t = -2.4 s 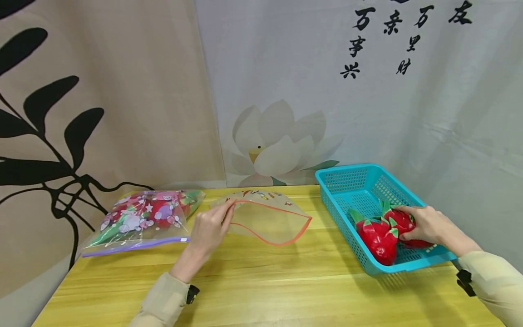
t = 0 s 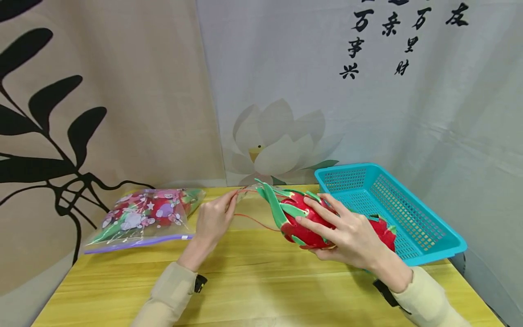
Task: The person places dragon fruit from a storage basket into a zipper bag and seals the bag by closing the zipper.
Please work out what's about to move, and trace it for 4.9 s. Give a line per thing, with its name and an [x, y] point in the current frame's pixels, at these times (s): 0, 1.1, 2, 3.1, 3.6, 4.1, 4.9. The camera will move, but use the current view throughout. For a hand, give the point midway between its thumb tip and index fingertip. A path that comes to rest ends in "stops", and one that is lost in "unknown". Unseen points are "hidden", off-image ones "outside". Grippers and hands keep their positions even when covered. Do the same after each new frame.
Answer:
red dragon fruit with green leaves: [304, 219] [289, 221] [276, 228] [281, 217] [281, 214] [275, 213] [265, 218]
left hand: [233, 195] [240, 202] [240, 200] [241, 208] [242, 212] [241, 205] [234, 194]
right hand: [298, 231] [282, 229] [269, 236] [275, 218] [274, 210] [269, 216] [260, 232]

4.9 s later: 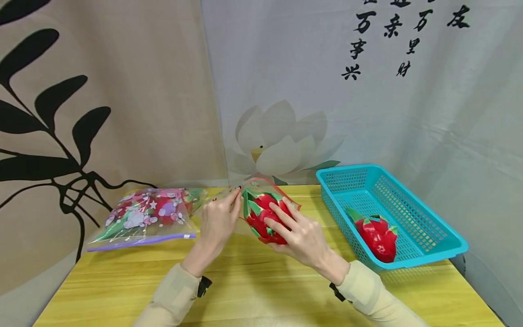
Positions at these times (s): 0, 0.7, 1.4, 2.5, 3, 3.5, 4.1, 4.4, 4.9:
clear zipper bag with red seal: [249, 205] [251, 211] [253, 216] [256, 222] [255, 222] [254, 220] [259, 219] stops
red dragon fruit with green leaves: [266, 217] [265, 217] [259, 218] [254, 220] [248, 213] [251, 212] stops
right hand: [262, 232] [259, 226] [255, 232] [255, 224] [256, 217] [261, 222] [331, 206] [356, 216] [355, 223]

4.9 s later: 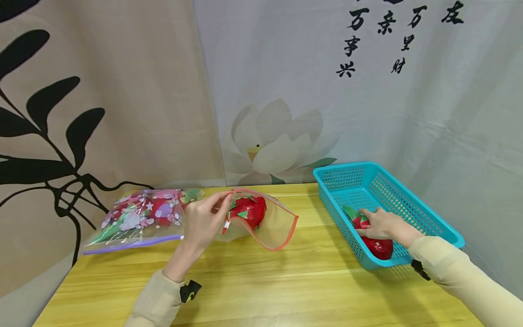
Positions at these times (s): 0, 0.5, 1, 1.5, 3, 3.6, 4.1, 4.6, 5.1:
red dragon fruit with green leaves: [375, 239] [374, 239] [373, 238] [370, 229] [340, 192] [320, 202] [302, 218] [292, 227] [283, 224]
right hand: [352, 221] [352, 221] [350, 223] [349, 218] [325, 196] [306, 210] [290, 224] [277, 232] [265, 228]

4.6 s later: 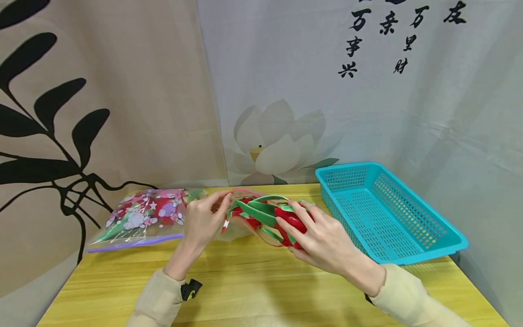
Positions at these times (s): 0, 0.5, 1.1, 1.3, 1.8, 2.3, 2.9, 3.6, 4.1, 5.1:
red dragon fruit with green leaves: [247, 213] [247, 210] [249, 204] [250, 202] hidden hidden hidden hidden hidden hidden
red dragon fruit with green leaves: [292, 225] [284, 222] [280, 224] [280, 226] [271, 223] [265, 223] [258, 227] [254, 222] [251, 223] [248, 223]
right hand: [278, 231] [266, 228] [258, 231] [255, 232] [247, 229] [240, 228] [236, 241] [238, 231] stops

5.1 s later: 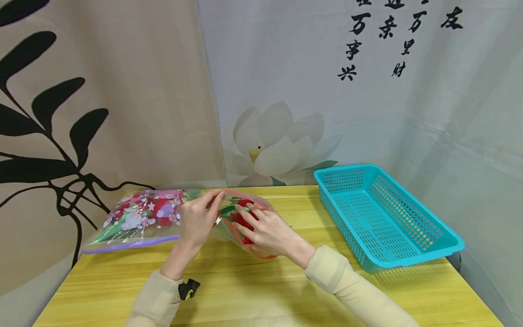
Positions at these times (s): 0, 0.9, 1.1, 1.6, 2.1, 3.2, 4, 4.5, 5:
clear zipper bag with red seal: [244, 221] [246, 226] [246, 226] [244, 217] [243, 217] [241, 204] [241, 206] [244, 208] [245, 214]
red dragon fruit with green leaves: [247, 224] [250, 232] [250, 232] [247, 221] [243, 219] [244, 209] [241, 209] [245, 213] [251, 219]
left hand: [220, 194] [226, 189] [228, 189] [220, 191] [220, 221] [200, 204] [194, 204] [198, 211] [206, 222]
right hand: [234, 232] [270, 247] [265, 245] [272, 226] [270, 213] [283, 185] [279, 200] [285, 198] [281, 217]

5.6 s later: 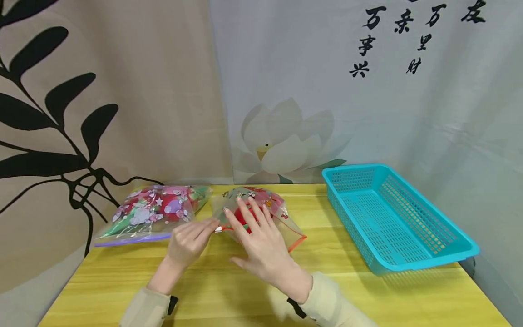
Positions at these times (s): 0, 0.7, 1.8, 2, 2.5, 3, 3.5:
clear zipper bag with red seal: [259, 214] [261, 216] [254, 214] [253, 214] [251, 215] [250, 216] [250, 222]
red dragon fruit with green leaves: [252, 216] [263, 220] [253, 223] [252, 224] [251, 225] stops
left hand: [212, 223] [220, 222] [209, 222] [207, 224] [202, 227] [199, 231] [199, 245]
right hand: [225, 234] [225, 225] [259, 222] [263, 223] [276, 223] [290, 225] [302, 237]

